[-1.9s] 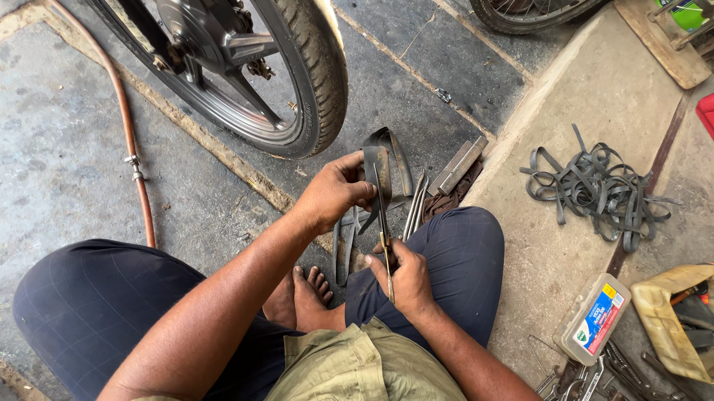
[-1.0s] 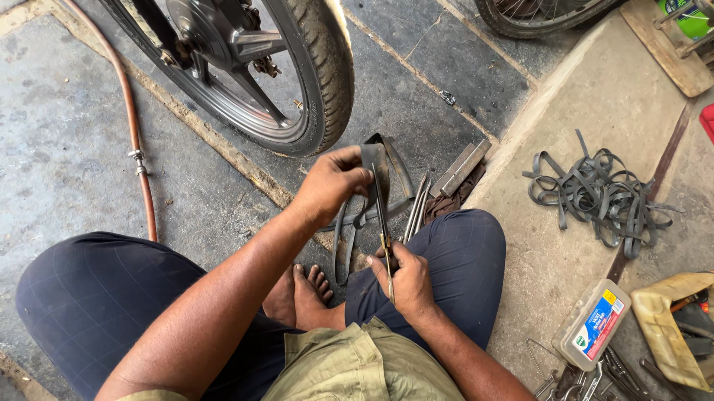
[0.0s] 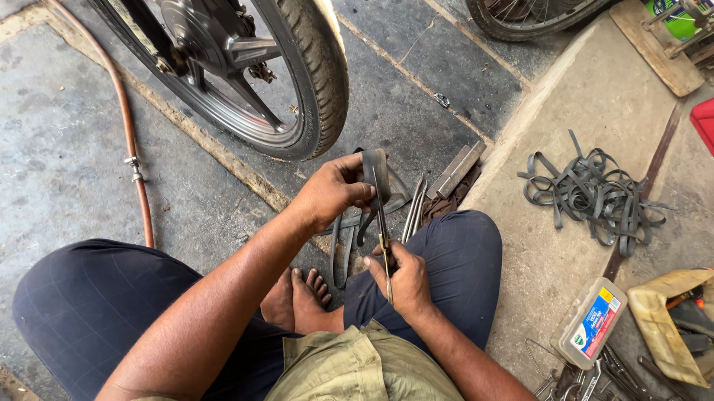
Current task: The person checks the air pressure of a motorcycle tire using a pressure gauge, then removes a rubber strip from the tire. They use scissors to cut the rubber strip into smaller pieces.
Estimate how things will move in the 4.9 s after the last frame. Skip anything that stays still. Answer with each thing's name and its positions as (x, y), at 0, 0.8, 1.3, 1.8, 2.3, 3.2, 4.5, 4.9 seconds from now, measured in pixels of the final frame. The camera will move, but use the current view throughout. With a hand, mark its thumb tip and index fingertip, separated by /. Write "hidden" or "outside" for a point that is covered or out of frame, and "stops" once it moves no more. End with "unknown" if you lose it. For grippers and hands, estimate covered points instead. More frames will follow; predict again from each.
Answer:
left hand: (372, 194)/(383, 167) (368, 186)/(378, 165) (372, 195)/(380, 170) (369, 189)/(378, 166) (366, 181)/(376, 161) (367, 193)/(375, 168) (362, 196)/(371, 169) (361, 194)/(370, 175)

